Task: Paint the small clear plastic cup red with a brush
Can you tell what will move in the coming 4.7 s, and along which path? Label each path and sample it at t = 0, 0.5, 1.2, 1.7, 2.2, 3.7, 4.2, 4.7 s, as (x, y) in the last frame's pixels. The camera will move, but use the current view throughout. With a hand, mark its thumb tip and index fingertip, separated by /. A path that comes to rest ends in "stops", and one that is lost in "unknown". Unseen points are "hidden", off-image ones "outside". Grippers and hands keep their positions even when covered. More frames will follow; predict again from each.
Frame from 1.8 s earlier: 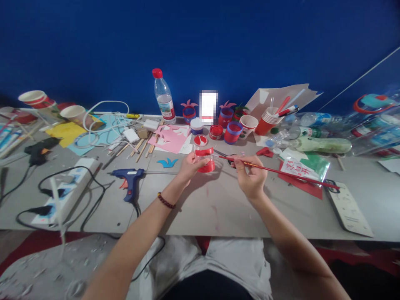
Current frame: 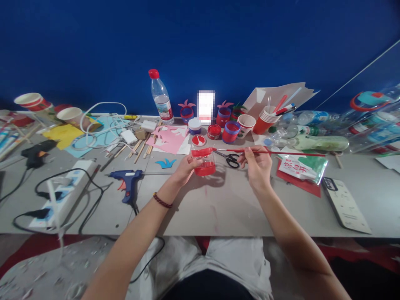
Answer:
small clear plastic cup with red paint: (204, 163) (206, 163) (211, 165) (211, 156) (206, 159) (219, 154) stops
long red paintbrush: (270, 152) (253, 180) (245, 180) (241, 176) (234, 181) (239, 107) (232, 112) (235, 111)
left hand: (205, 160)/(209, 154) (208, 163)/(209, 154) (212, 168)/(212, 154) (205, 155)/(206, 150) (210, 159)/(209, 152) (226, 154)/(223, 151) (222, 156)/(219, 151) (222, 157)/(219, 151)
right hand: (245, 147)/(245, 152) (229, 157)/(230, 155) (217, 166)/(228, 161) (221, 163)/(231, 160) (217, 169)/(223, 164) (225, 113)/(222, 118) (220, 117)/(219, 123) (223, 115)/(220, 121)

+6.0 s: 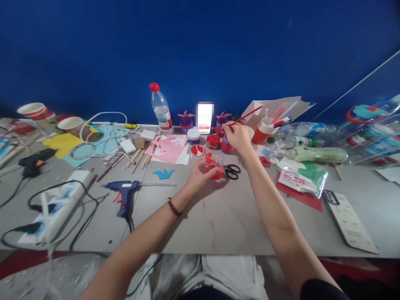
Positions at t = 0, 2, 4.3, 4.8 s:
small clear plastic cup with red paint: (214, 167) (214, 167) (208, 162) (207, 161)
long red paintbrush: (238, 121) (236, 122) (265, 140) (271, 137)
left hand: (219, 167)/(217, 163) (219, 167)/(216, 165) (210, 159)/(205, 165) (208, 157)/(207, 162)
right hand: (224, 124)/(221, 131) (222, 125)/(219, 133) (225, 147)/(221, 151) (230, 144)/(226, 149)

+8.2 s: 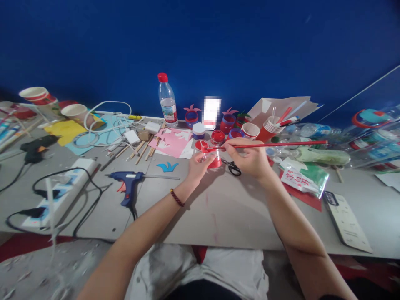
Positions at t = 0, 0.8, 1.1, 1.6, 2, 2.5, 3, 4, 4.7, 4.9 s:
long red paintbrush: (269, 145) (280, 143) (265, 148) (295, 135) (271, 139) (287, 129) (277, 130) (275, 131) (272, 136) (270, 140)
right hand: (228, 145)/(222, 148) (234, 143)/(228, 147) (225, 147)/(220, 151) (239, 140)/(235, 146) (231, 141)/(226, 146) (242, 136)/(240, 144) (236, 133)/(235, 141) (233, 137)/(232, 143) (232, 140)/(227, 145) (230, 143)/(225, 149)

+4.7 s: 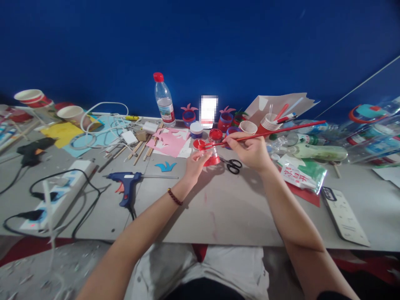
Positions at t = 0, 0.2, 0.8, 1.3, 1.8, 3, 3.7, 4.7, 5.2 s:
long red paintbrush: (267, 133) (265, 138) (290, 125) (254, 149) (277, 142) (275, 141) (278, 129) (299, 126) (234, 151)
right hand: (228, 139)/(224, 143) (225, 141)/(221, 147) (241, 132)/(237, 138) (217, 148)/(212, 151) (231, 142)/(227, 149) (230, 143)/(226, 149) (234, 136)/(230, 141) (245, 127)/(241, 133) (213, 153)/(217, 138)

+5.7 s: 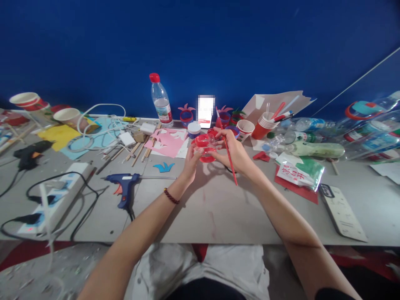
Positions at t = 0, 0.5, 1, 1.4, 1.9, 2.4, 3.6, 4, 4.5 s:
small clear plastic cup with red paint: (206, 149) (206, 150) (206, 153) stops
long red paintbrush: (227, 148) (225, 147) (255, 142) (281, 126) (273, 132) (272, 134) (272, 137) (261, 142) (271, 137)
left hand: (204, 147)/(205, 141) (208, 149)/(208, 148) (205, 147)/(204, 156) (210, 152)/(205, 163) (211, 152)/(206, 163) (208, 149)/(206, 159) (209, 149)/(204, 161) stops
right hand: (207, 154)/(214, 135) (208, 150)/(213, 133) (235, 127)/(224, 122) (246, 121)/(233, 129) (232, 138)/(227, 143) (231, 137)/(229, 143) (230, 140)/(225, 145) (222, 145)/(219, 151) (231, 141)/(227, 148)

